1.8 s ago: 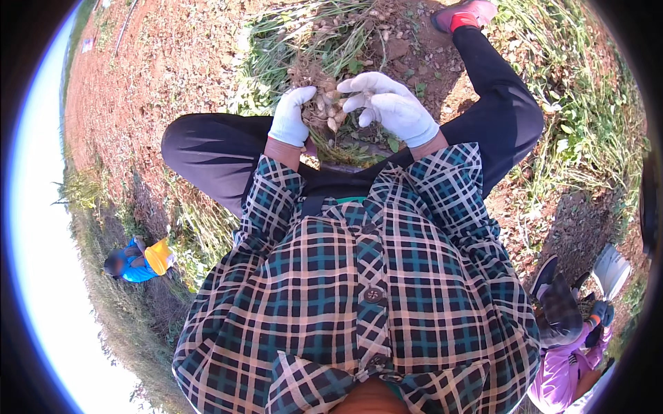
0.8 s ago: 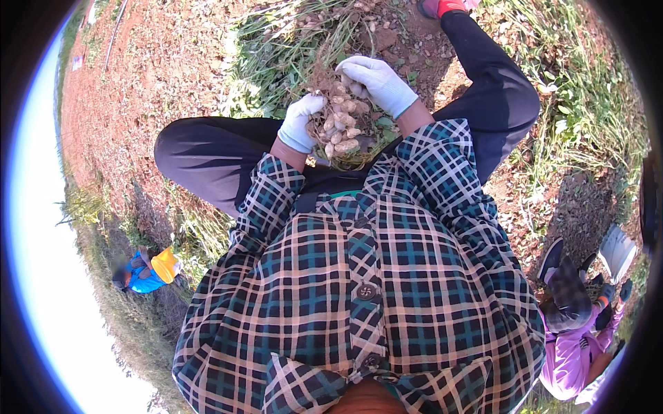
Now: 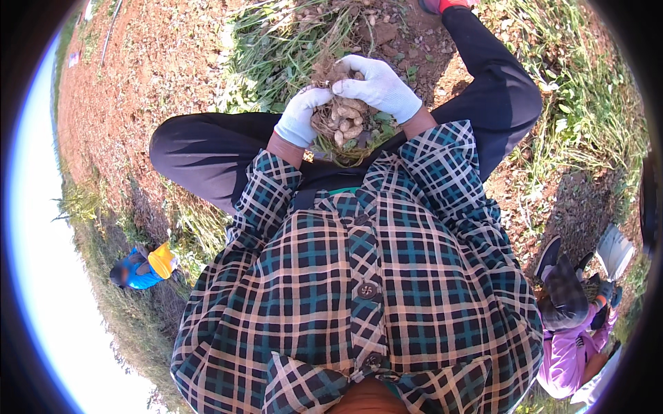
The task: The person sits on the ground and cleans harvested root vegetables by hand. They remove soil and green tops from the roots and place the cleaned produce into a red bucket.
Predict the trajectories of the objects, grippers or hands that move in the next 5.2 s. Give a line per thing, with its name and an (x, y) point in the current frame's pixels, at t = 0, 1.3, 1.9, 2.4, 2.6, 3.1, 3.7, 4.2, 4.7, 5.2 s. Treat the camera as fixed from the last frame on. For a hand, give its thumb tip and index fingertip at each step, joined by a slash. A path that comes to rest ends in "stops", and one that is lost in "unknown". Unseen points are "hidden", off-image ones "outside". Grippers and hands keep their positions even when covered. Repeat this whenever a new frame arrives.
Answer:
peanut plant with pods: (340, 116) (318, 108) (327, 111) (327, 106) (327, 122) (308, 95) (324, 63) (318, 60) (327, 64) (311, 71)
handful of peanuts: hidden (359, 73) (351, 78) (345, 81) (386, 52) outside hidden hidden hidden hidden
left hand: (324, 93)/(340, 80) (289, 88)/(316, 79) (311, 111)/(326, 93) (317, 92)/(326, 77) (301, 107)/(327, 83) (286, 77)/(309, 75) (296, 37)/(325, 34) (319, 66)/(318, 53) (308, 63)/(317, 59) (309, 64)/(311, 59)
right hand: (338, 85)/(335, 71) (365, 59)/(349, 58) (348, 70)/(322, 83) (339, 94)/(333, 78) (373, 58)/(373, 50) unknown

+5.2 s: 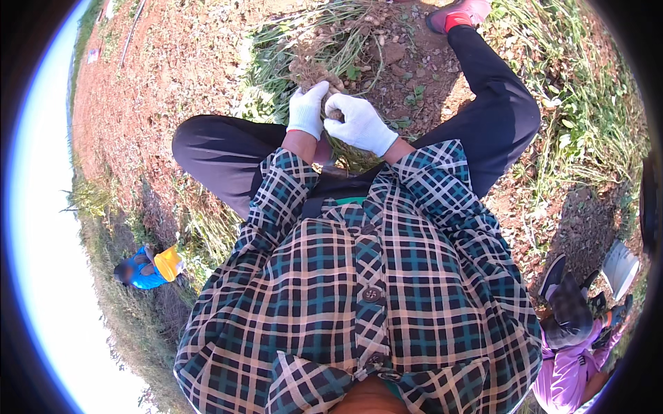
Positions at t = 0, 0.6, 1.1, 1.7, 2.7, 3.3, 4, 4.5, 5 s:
peanut plant with pods: (323, 88) (328, 88) (331, 93) (319, 94) (351, 89) (317, 93) (320, 93) (344, 100) (342, 103)
handful of peanuts: hidden hidden hidden (366, 85) hidden (417, 44) hidden hidden hidden
left hand: (322, 82)/(324, 77) (329, 92)/(334, 97) (337, 94)/(338, 95) (304, 87)/(321, 82) (360, 98)/(358, 101) (314, 94)/(323, 93) (319, 95)/(339, 89) (338, 105)/(350, 115) (342, 105)/(356, 107)
right hand: (328, 124)/(332, 115) (341, 92)/(347, 81) (342, 116)/(343, 126) (373, 69)/(358, 73) (360, 76)/(362, 76) (423, 27)/(417, 30) (425, 31)/(416, 32) (371, 80)/(356, 88) (352, 102)/(350, 100)

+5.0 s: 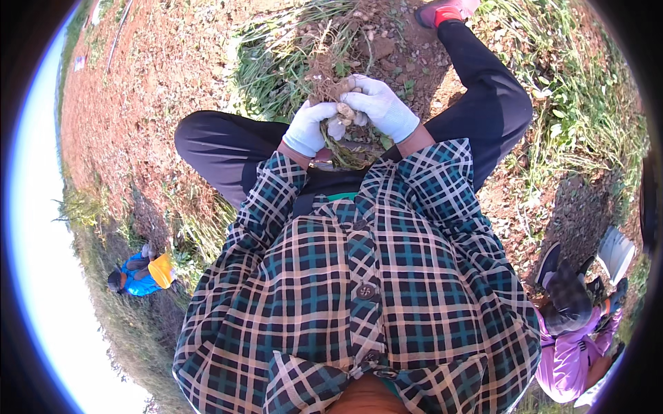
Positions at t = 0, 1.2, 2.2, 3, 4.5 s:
peanut plant with pods: (334, 98) (315, 92) (333, 86) (330, 88) hidden
left hand: (334, 101)/(348, 102) (314, 87)/(323, 86) (329, 84)/(329, 77) (334, 95)/(338, 97) (201, 133)/(169, 132)
right hand: (344, 97)/(342, 96) outside (333, 117)/(342, 135) (347, 87)/(342, 85) unknown

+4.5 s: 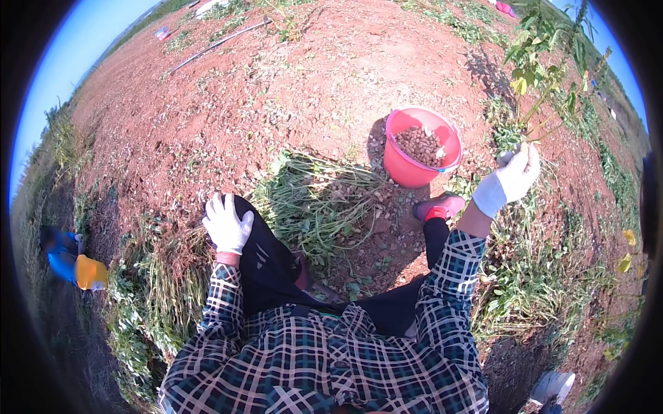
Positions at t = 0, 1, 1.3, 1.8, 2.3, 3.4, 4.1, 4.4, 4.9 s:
leafy peanut plant with pods: hidden (345, 189) (345, 189) (357, 184) (361, 181) (356, 221) stops
uprooted peanut stalks: (360, 205) (367, 209) (377, 228) (371, 226) (371, 226) hidden hidden hidden hidden
left hand: (247, 215)/(228, 195) (373, 228)/(361, 218) (369, 244)/(367, 237) (371, 188)/(371, 186) (358, 186)/(355, 176) (361, 219)/(359, 207) stops
right hand: (524, 151)/(527, 144) (449, 179)/(443, 177) (439, 183)/(434, 182) (441, 183)/(437, 183) (440, 180)/(434, 179) (359, 258)/(368, 247) (368, 251)/(366, 253) (374, 249)/(371, 250) (374, 248)/(372, 248)

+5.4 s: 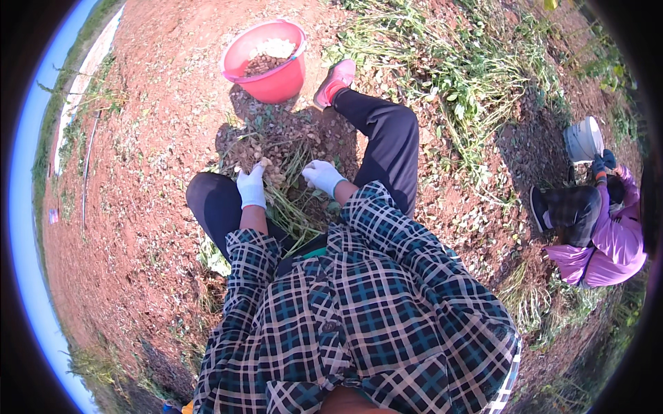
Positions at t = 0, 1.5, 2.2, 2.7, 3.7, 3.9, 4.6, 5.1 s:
leafy peanut plant with pods: (265, 171) (241, 156) (261, 219) (268, 215) (280, 212) (278, 211) (274, 204) (269, 198)
left hand: (263, 161)/(258, 157) (249, 151)/(231, 140) (246, 210)/(258, 192) (246, 212)/(257, 198) (259, 205)/(271, 193) (258, 204)/(269, 192) (265, 205)/(269, 188) (269, 196)/(268, 187)
right hand: (303, 172)/(304, 173) (301, 159)/(297, 159) (258, 175)/(239, 185) (269, 179)/(255, 183) (275, 184)/(265, 184) (275, 184)/(261, 178) (271, 177)/(260, 177) (261, 185)/(262, 170)

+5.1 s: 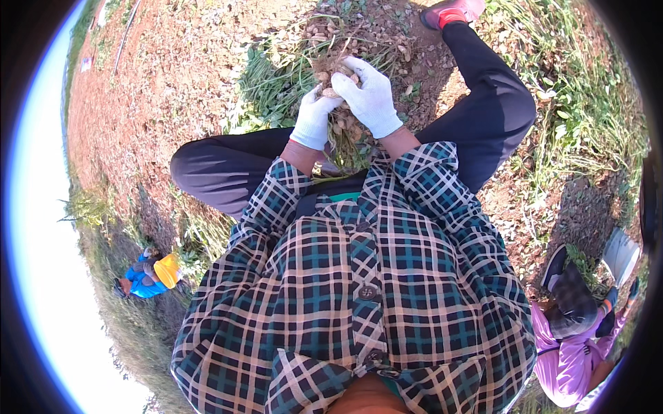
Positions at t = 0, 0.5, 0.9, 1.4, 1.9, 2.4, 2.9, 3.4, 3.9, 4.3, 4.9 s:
leafy peanut plant with pods: (337, 95) (345, 104) (347, 102) (343, 81) (346, 88) (331, 96) (330, 96) (332, 99) (321, 97) (326, 100) (320, 106)
left hand: (337, 92)/(340, 82) (346, 98)/(351, 88) (349, 98)/(355, 90) (342, 83)/(340, 84) (348, 88)/(344, 79) (326, 86)/(326, 80) (328, 84)/(330, 78) (333, 98)/(339, 85) (327, 92)/(329, 82) (331, 87)/(331, 81) (308, 89)/(322, 85)
right hand: (336, 78)/(343, 61) (345, 70)/(339, 67) (347, 73)/(340, 71) (347, 68)/(359, 67) (433, 18)/(431, 23) outside (371, 83)/(363, 85) (338, 103)/(341, 107) (349, 91)/(345, 81) (335, 118)/(342, 119) (348, 93)/(346, 93)

